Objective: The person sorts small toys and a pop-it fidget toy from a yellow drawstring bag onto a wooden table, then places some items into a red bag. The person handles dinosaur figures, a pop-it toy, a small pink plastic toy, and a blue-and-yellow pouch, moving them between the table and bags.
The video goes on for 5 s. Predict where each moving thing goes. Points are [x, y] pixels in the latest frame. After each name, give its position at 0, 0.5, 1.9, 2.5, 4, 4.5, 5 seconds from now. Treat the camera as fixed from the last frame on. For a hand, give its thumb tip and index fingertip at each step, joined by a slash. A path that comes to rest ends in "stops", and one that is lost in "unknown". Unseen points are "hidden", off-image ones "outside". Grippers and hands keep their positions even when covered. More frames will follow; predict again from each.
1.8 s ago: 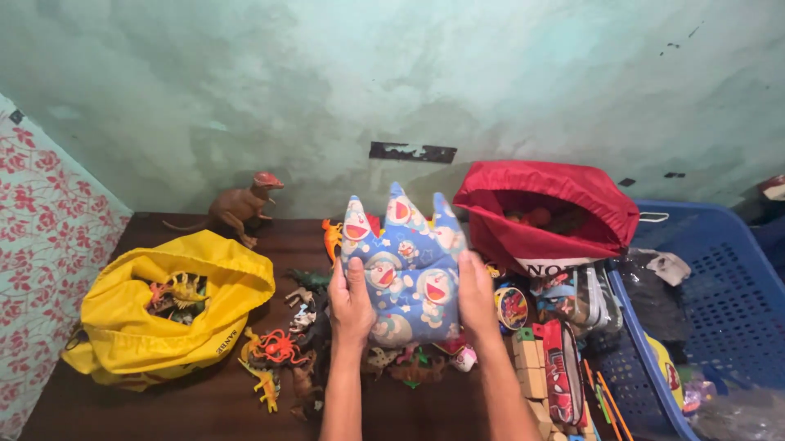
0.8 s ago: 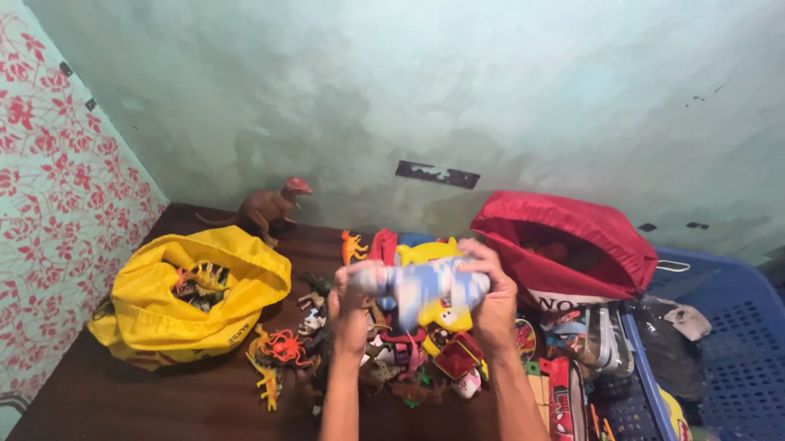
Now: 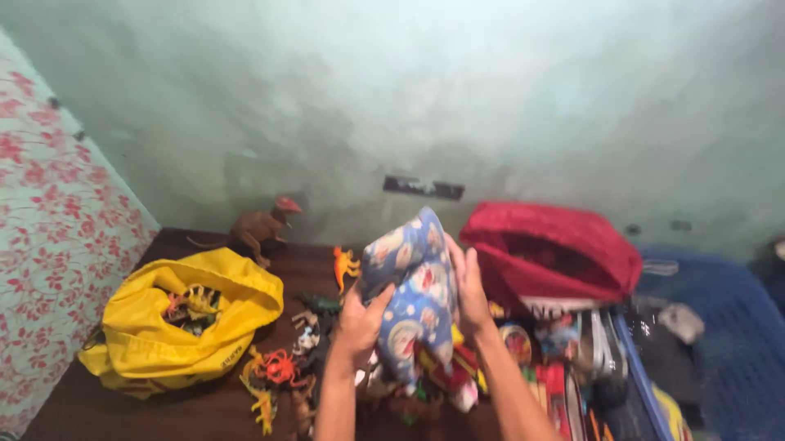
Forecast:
blue cartoon-print crown-shaped pillow: [412, 294] [401, 301] [416, 342] [405, 336] [417, 307] [500, 312] [751, 422]
left hand: [397, 290]/[397, 272] [373, 268]/[386, 277] [354, 294]/[368, 280] [331, 289]/[338, 287] [388, 277]/[387, 267] [459, 292]/[457, 279] [663, 380]/[667, 371]
right hand: [454, 250]/[426, 233] [417, 287]/[425, 261] [449, 301]/[444, 297] [436, 323]/[431, 307] [453, 306]/[446, 297] [525, 345]/[531, 324] outside/[769, 437]

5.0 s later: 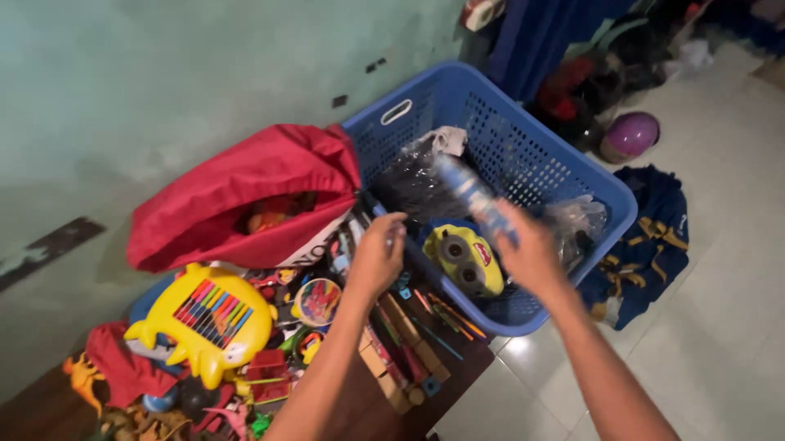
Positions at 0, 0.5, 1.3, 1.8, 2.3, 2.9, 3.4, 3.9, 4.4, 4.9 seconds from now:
blue cartoon-print crown-shaped pillow: [478, 205] [476, 212] [417, 267] stops
small red toy basket with yellow handles: [266, 376] [266, 376] [287, 345] [176, 405] outside outside outside [85, 437] [33, 418] outside
left hand: [401, 230]/[401, 216] [446, 221]/[449, 214] [113, 424]/[115, 407] outside/[79, 427] outside outside outside outside outside outside
right hand: [495, 237]/[499, 202] [483, 242]/[482, 227] [272, 364]/[253, 335] [129, 423]/[79, 421] outside outside outside outside outside outside

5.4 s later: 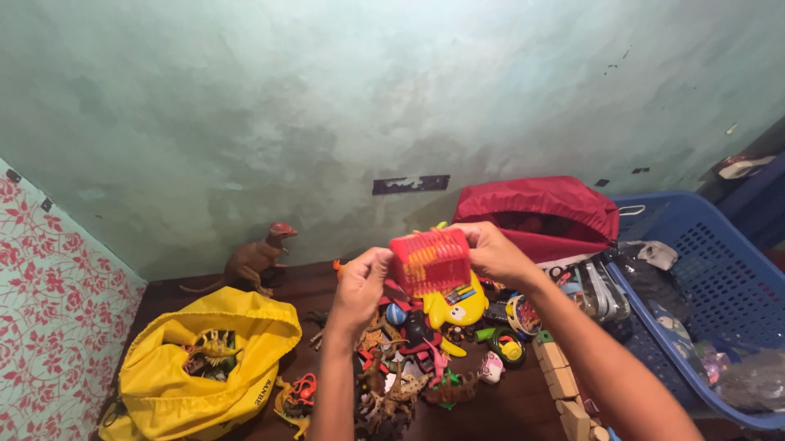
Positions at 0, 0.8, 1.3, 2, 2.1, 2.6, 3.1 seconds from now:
small red toy basket with yellow handles: [432, 261] [425, 274] [427, 272] [417, 274] [403, 280] [409, 269] [454, 288]
left hand: [390, 255]/[405, 261] [387, 271]/[389, 279] [416, 287]/[414, 263] [385, 263]/[394, 250] [378, 257]/[387, 242] [381, 256]/[379, 248] [431, 275]/[432, 259]
right hand: [445, 253]/[431, 241] [432, 306]/[423, 257] [446, 269]/[432, 255] [433, 290]/[439, 248] [422, 305]/[427, 251] [429, 287]/[436, 242] [450, 315]/[463, 251]

